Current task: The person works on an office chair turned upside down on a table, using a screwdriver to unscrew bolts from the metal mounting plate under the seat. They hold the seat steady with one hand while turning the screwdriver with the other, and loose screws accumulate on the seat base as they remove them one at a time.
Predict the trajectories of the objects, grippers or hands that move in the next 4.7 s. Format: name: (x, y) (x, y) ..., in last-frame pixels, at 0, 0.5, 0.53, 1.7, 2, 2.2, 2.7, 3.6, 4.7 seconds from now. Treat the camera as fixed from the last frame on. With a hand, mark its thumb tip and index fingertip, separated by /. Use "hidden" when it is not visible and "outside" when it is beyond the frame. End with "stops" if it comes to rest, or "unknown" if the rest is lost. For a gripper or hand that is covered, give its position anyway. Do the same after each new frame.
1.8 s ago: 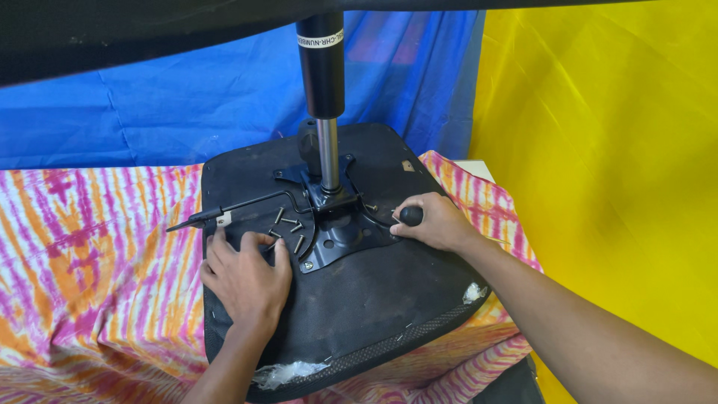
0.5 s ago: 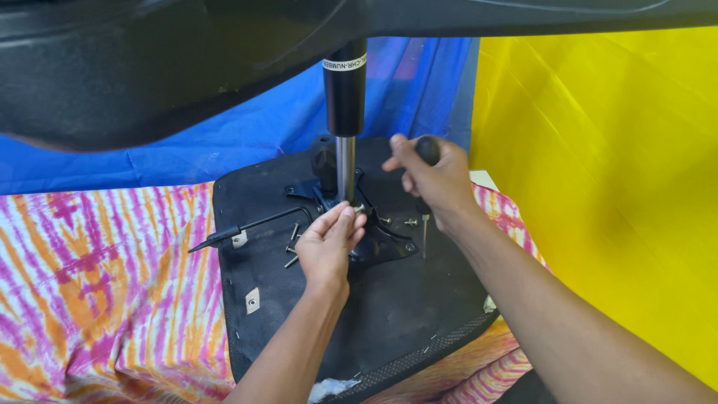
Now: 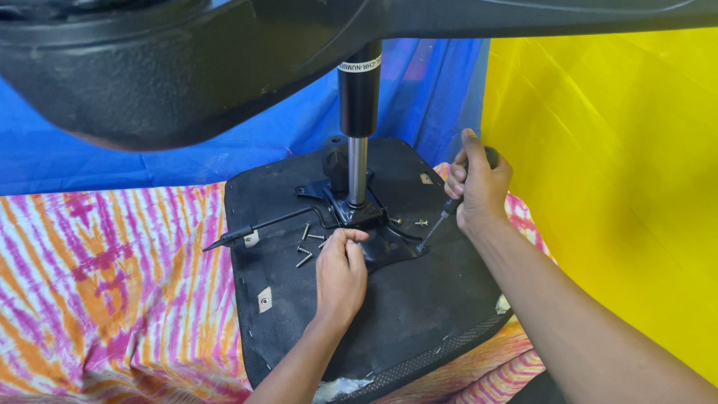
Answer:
black-handled screwdriver: (458, 196) (432, 195) (428, 198) (435, 191) (439, 198) (440, 190) (441, 193) (439, 201) (433, 225)
left hand: (350, 240)/(361, 238) (350, 243)/(357, 235) (351, 243)/(357, 235) (367, 242)/(368, 243) (369, 243)/(368, 244) (369, 243)/(369, 244) (388, 258)/(383, 254) (384, 257)/(381, 255) (401, 238)/(399, 233)
right hand: (469, 132)/(467, 162) (406, 169)/(419, 193) (402, 173)/(415, 197) (456, 138)/(427, 153) (423, 151)/(436, 171) (415, 147)/(441, 176) (418, 160)/(445, 185) (407, 177)/(431, 208) (416, 254)/(415, 241)

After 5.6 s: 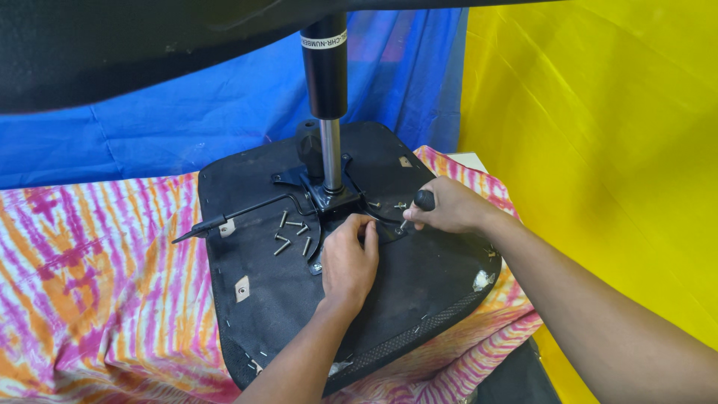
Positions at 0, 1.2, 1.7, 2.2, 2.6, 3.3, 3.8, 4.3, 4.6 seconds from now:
black-handled screwdriver: (420, 204) (412, 210) (410, 214) (413, 209) (420, 196) (422, 155) stops
left hand: (372, 223)/(370, 221) (400, 235)/(392, 227) (400, 235)/(391, 225) (401, 231)/(393, 223) (407, 231)/(393, 228) (406, 231)/(395, 228) (403, 229)/(396, 223) stops
right hand: (406, 217)/(418, 223) (399, 231)/(403, 226) (391, 224)/(413, 224) (396, 223)/(410, 222) (393, 207)/(421, 217) (411, 92)/(419, 122) (407, 107)/(418, 134) (400, 100)/(408, 129) (411, 96)/(417, 126)

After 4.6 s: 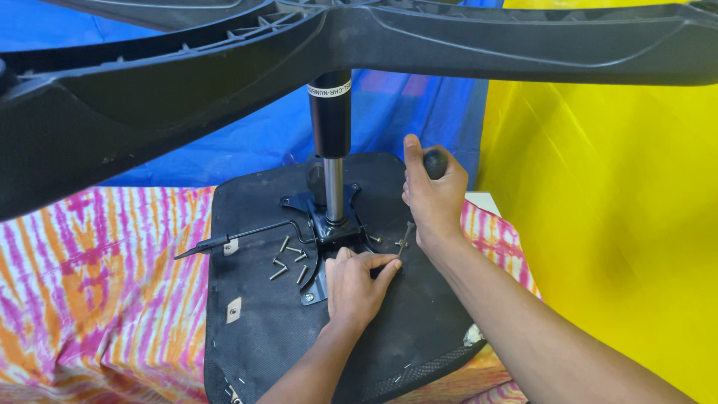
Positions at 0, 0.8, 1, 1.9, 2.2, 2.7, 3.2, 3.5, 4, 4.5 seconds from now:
black-handled screwdriver: (421, 200) (402, 208) (404, 209) (406, 208) (405, 204) (412, 205) (408, 206) (410, 204) (400, 212) (416, 205)
right hand: (409, 139)/(414, 168) (412, 162)/(407, 171) (407, 163)/(411, 170) (405, 163)/(405, 172) (429, 157)/(403, 170) (423, 158)/(418, 170) (409, 164)/(415, 172) (434, 160)/(401, 170) (393, 169)/(403, 179) (441, 163)/(413, 174)

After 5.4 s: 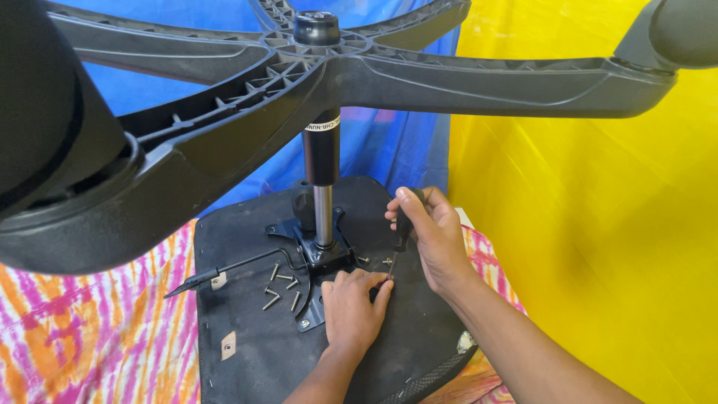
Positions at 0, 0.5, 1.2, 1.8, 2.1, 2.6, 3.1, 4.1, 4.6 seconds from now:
black-handled screwdriver: (403, 230) (415, 228) (409, 230) (415, 234) (422, 237) (407, 233) (413, 231) stops
right hand: (403, 192)/(405, 201) (441, 190)/(408, 203) (421, 186)/(404, 203) (406, 197)/(418, 206) (428, 193)/(418, 213) (419, 195)/(400, 207) (429, 190)/(407, 205) (427, 184)/(390, 199) (400, 199)/(406, 208)

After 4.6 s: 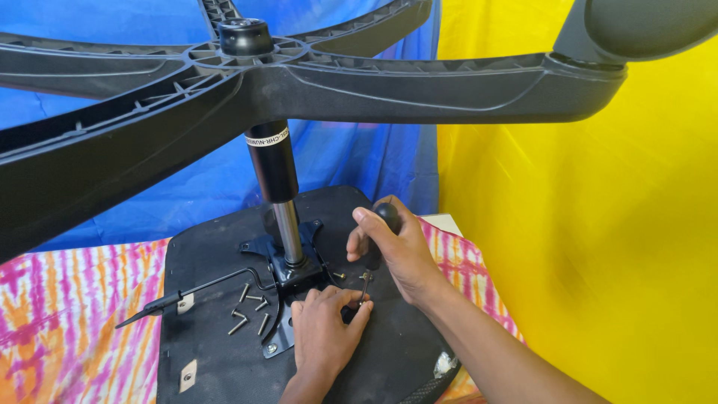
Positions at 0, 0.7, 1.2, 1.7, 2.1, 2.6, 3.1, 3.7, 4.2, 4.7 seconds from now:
right hand: (361, 214)/(370, 223) (381, 206)/(383, 213) (407, 203)/(369, 206) (363, 209)/(375, 220) (379, 205)/(356, 215) (373, 198)/(369, 218) (366, 210)/(381, 223) (370, 206)/(371, 213) (387, 200)/(356, 212) (361, 218)/(376, 228)

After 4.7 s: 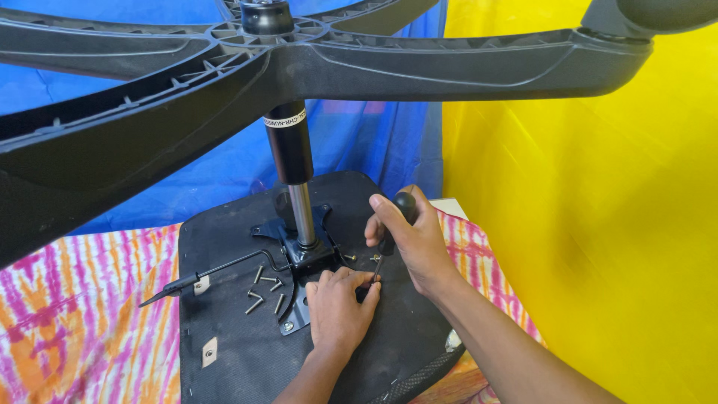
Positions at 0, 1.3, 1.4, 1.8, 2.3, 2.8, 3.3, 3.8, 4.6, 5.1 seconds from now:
right hand: (376, 200)/(390, 211) (375, 194)/(387, 196) (374, 197)/(389, 202) (409, 182)/(375, 196) (379, 193)/(389, 201) (399, 181)/(372, 195) (364, 196)/(388, 205) (386, 182)/(372, 193) (383, 188)/(372, 196) (404, 182)/(387, 197)

